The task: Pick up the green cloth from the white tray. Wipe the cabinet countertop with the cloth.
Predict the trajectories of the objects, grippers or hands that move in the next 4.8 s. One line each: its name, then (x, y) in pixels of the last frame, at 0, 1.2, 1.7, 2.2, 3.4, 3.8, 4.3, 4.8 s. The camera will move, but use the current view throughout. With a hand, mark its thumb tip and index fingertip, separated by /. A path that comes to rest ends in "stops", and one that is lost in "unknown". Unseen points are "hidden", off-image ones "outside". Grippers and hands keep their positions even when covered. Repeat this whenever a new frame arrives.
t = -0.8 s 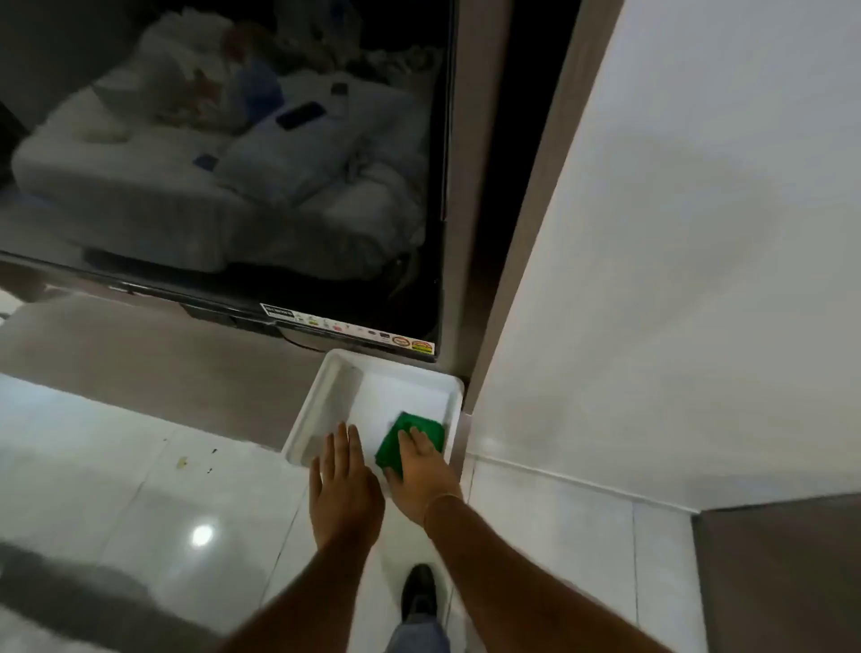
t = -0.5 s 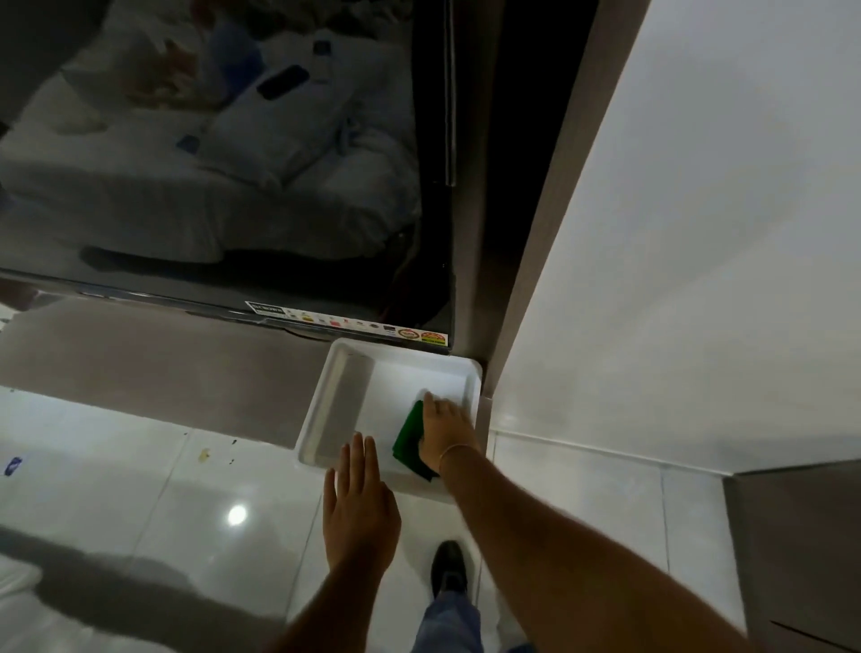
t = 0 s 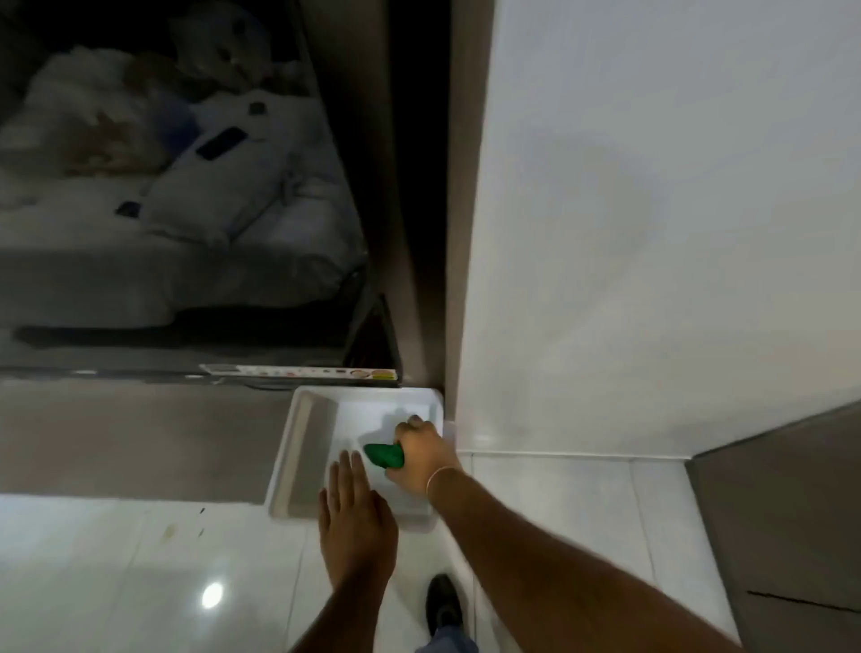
green cloth: (386, 455) outside outside outside outside outside outside outside
left hand: (375, 483)/(353, 443) outside outside outside outside outside outside outside
right hand: (387, 471)/(399, 442) outside outside outside outside outside outside outside

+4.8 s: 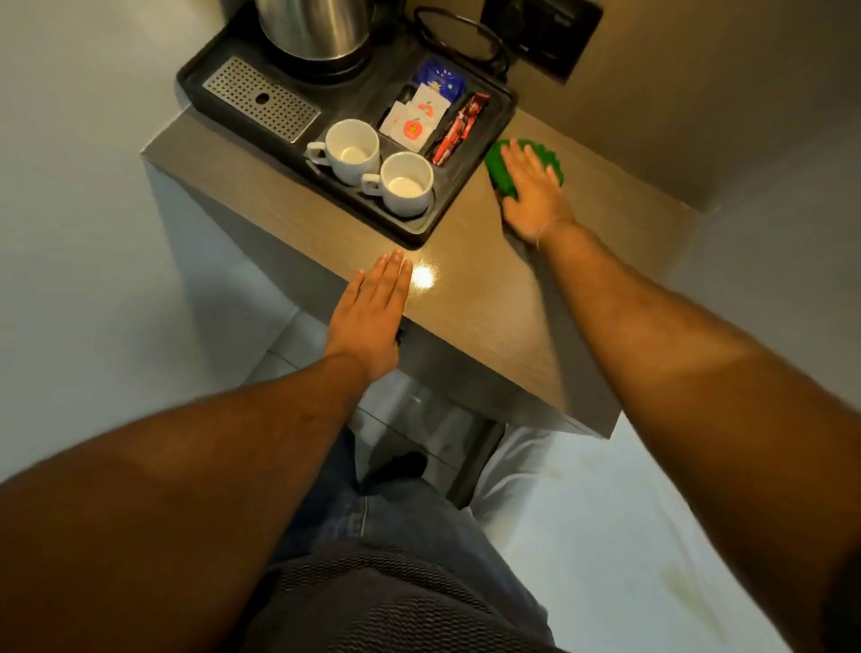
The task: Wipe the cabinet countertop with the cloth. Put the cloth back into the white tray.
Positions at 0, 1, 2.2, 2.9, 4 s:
green cloth: (523, 167) (558, 290) (572, 251) (320, 283) outside
left hand: (391, 334)/(402, 260) (388, 347)/(402, 261) (398, 329)/(402, 262) (236, 327)/(209, 276) outside
right hand: (511, 200)/(509, 150) (545, 330)/(550, 270) (553, 282)/(561, 233) (320, 321)/(306, 269) outside

